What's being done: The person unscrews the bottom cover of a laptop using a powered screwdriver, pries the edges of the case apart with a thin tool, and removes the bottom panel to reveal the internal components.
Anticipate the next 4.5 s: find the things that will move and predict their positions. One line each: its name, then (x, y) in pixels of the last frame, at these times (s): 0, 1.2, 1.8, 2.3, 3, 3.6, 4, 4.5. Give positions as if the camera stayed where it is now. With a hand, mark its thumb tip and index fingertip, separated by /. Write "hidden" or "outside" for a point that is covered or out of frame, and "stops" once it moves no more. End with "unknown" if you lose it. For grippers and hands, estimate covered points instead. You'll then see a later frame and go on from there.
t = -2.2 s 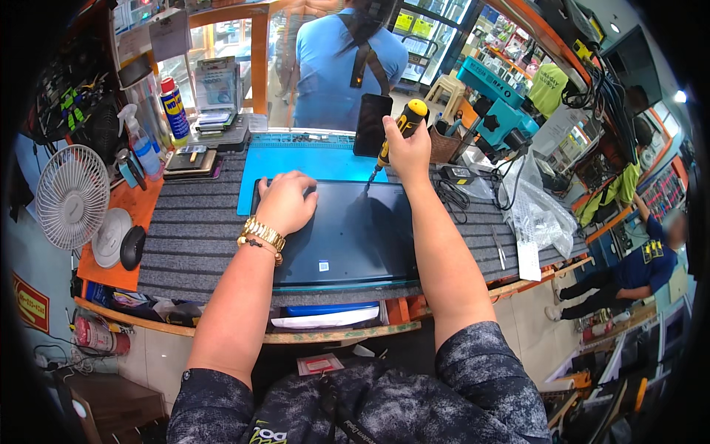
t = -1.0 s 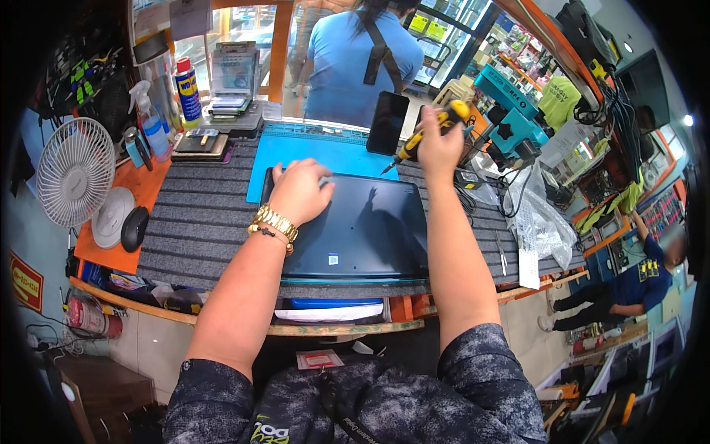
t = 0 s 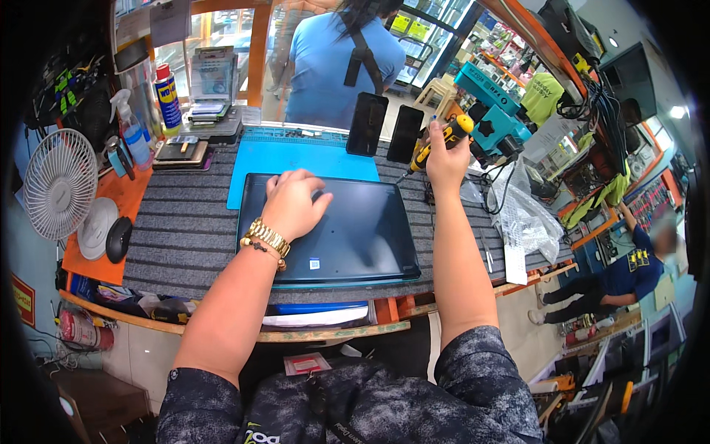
yellow and black powered screwdriver: (437, 145) (427, 141) (428, 142) (433, 143) (425, 155) (470, 210) (471, 223) (471, 223)
left hand: (328, 196)/(322, 190) (324, 205)/(319, 194) (323, 204)/(318, 193) (324, 203)/(319, 193) (347, 195)/(346, 190) (290, 171)/(272, 162) (267, 177)/(241, 166) (265, 181)/(240, 170)
right hand: (435, 125)/(440, 130) (419, 128)/(426, 129) (422, 131)/(430, 133) (428, 129)/(434, 133) (443, 129)/(434, 133) (461, 183)/(469, 192) (471, 207)/(478, 207) (483, 246)/(488, 247)

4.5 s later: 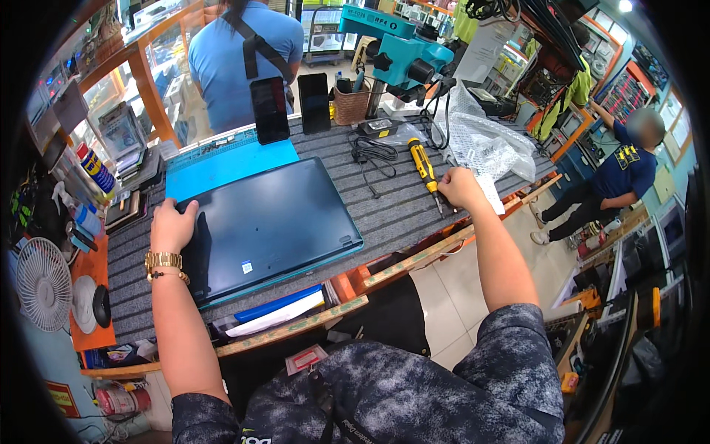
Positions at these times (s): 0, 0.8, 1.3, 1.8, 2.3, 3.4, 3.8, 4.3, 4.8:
teal laptop with black bottom cover: (266, 226) (266, 226) (266, 226) (266, 226) (266, 226) (261, 226) (260, 225) (235, 205) (243, 217)
thin flat metal pry tool: (437, 194) (437, 194) (437, 194) (436, 192) hidden hidden hidden (372, 187) (425, 212)
right hand: (442, 186)/(448, 187) (447, 180)/(449, 174) (452, 181)/(450, 174) (444, 196)/(449, 193) (452, 177)/(458, 178) (328, 179)/(332, 185) (339, 169)/(337, 180) (370, 178)/(357, 189) (414, 205)/(411, 181)

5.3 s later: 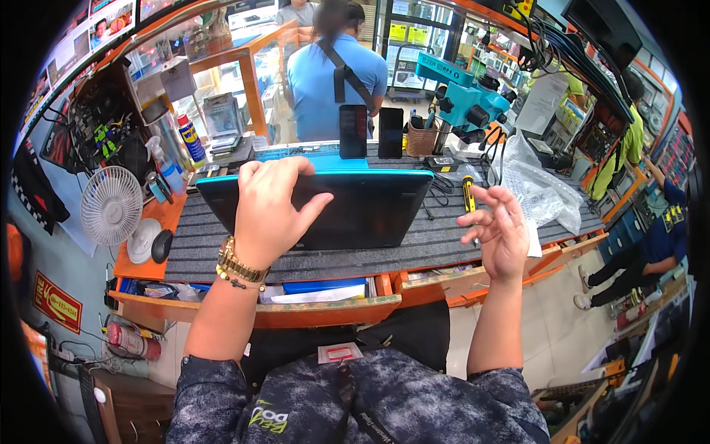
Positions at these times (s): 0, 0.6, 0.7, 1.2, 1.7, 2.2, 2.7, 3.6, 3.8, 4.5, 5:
teal laptop with black bottom cover: (322, 210) (309, 217) (310, 217) (308, 214) (307, 209) (308, 208) (309, 209) (310, 206) (306, 207) (306, 205) (297, 195)
thin flat metal pry tool: (475, 230) (447, 182) (439, 181) (433, 200) (430, 200) (425, 175) (419, 151) (402, 131) (396, 129) (376, 97) (220, 147)
left hand: (326, 197)/(310, 173) (379, 208)/(363, 188) (380, 206)/(365, 187) (378, 200)/(369, 181) (379, 194)/(367, 175) (379, 194)/(366, 173) (377, 195)/(366, 175) (375, 196)/(364, 169) (355, 201)/(344, 179) (363, 191)/(329, 166) (350, 170)/(332, 154)
right hand: (507, 213)/(494, 185) (425, 187)/(423, 182) (421, 191)/(419, 186) (414, 199)/(407, 189) (412, 193)/(401, 180) (409, 181)/(404, 176) (401, 172)/(404, 170) (397, 161)/(407, 160) (394, 159)/(405, 161) (349, 119)/(355, 130) (211, 168)/(218, 161)

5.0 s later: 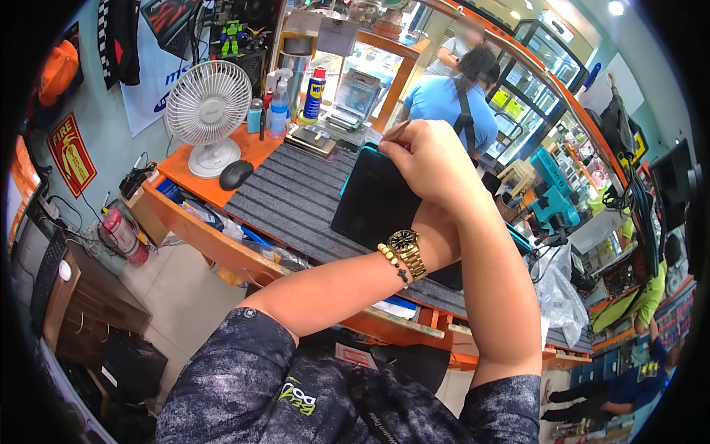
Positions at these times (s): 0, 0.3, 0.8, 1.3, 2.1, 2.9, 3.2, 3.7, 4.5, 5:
teal laptop with black bottom cover: (424, 213) (421, 212) (418, 210) (452, 226) (471, 234) (466, 232) stops
thin flat metal pry tool: (397, 134) (389, 136) (453, 184) (520, 247) (513, 273) (498, 279) (500, 276) (496, 283) (497, 274) (485, 288)
left hand: (490, 223)/(482, 203) (491, 219)/(481, 203) (488, 231)/(475, 197) (487, 223)/(475, 206) (487, 208)/(468, 197) (488, 205)/(466, 192) (489, 206)/(467, 192) (489, 204)/(465, 189) (494, 202)/(468, 189) (487, 210)/(468, 189)
right hand: (386, 148)/(390, 145) (382, 145)/(388, 143) (378, 137)/(391, 141) (500, 227)/(503, 221) (507, 261)/(504, 256) (493, 269)/(493, 265) (494, 264)/(485, 263) (492, 272)/(487, 268) (488, 266)/(479, 267) (478, 283)/(471, 283)

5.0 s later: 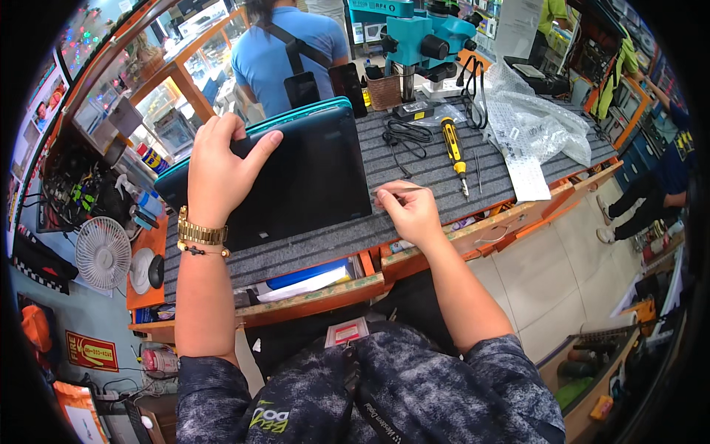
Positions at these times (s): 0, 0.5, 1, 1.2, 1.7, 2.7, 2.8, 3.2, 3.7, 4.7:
teal laptop with black bottom cover: (275, 176) (275, 175) (275, 176) (276, 178) (277, 177) (276, 176) (276, 176) (273, 181) (263, 200) (235, 166)
thin flat metal pry tool: (399, 191) (394, 201) (391, 194) (390, 192) (392, 187) (388, 190) (388, 191) (397, 188) (399, 184) (378, 78)
left hand: (278, 136)/(238, 143) (281, 139)/(237, 140) (282, 138)/(238, 141) (270, 123)/(235, 142) (275, 128)/(243, 142) (261, 118)/(248, 133) (261, 118)/(248, 133) (283, 147)/(249, 145) (276, 191)/(245, 170) (175, 190)/(184, 186)
right hand: (383, 193)/(380, 198) (380, 204)/(378, 203) (379, 201)/(378, 207) (379, 199)/(377, 207) (378, 198)/(378, 210) (378, 201)/(379, 210) (378, 200)/(379, 210) (383, 198)/(386, 209) (384, 191)/(378, 198) (325, 81)/(305, 73)

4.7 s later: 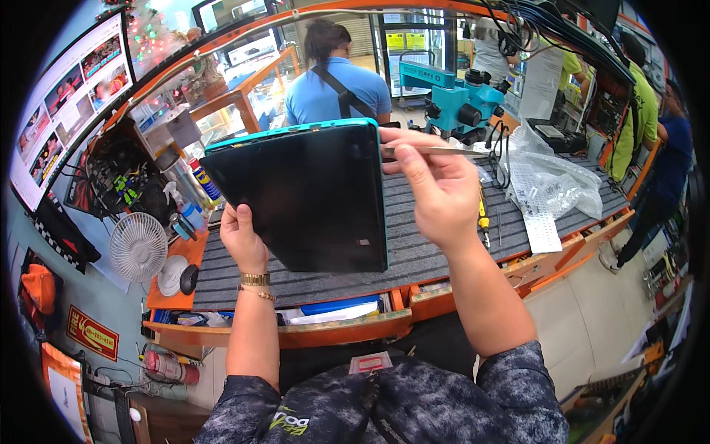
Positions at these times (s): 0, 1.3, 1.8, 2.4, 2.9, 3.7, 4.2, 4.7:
teal laptop with black bottom cover: (311, 198) (310, 204) (313, 203) (301, 201) (305, 199) (330, 190) (338, 185) hidden
thin flat metal pry tool: (438, 151) (411, 152) (402, 91) (395, 74) (378, 78) (446, 114) (419, 138) (417, 134)
left hand: (240, 207)/(247, 206) (239, 215)/(251, 198) (241, 211)/(256, 200) (308, 175)/(295, 141) (328, 153)/(315, 129) (322, 154)/(310, 127) (317, 154)/(305, 128) unknown
right hand: (403, 148)/(389, 139) (381, 140)/(373, 133) (372, 118)/(369, 119) (368, 106)/(372, 112) (359, 111)/(367, 115) (405, 124)/(408, 127) (394, 137)/(387, 133) (387, 137)/(380, 139)

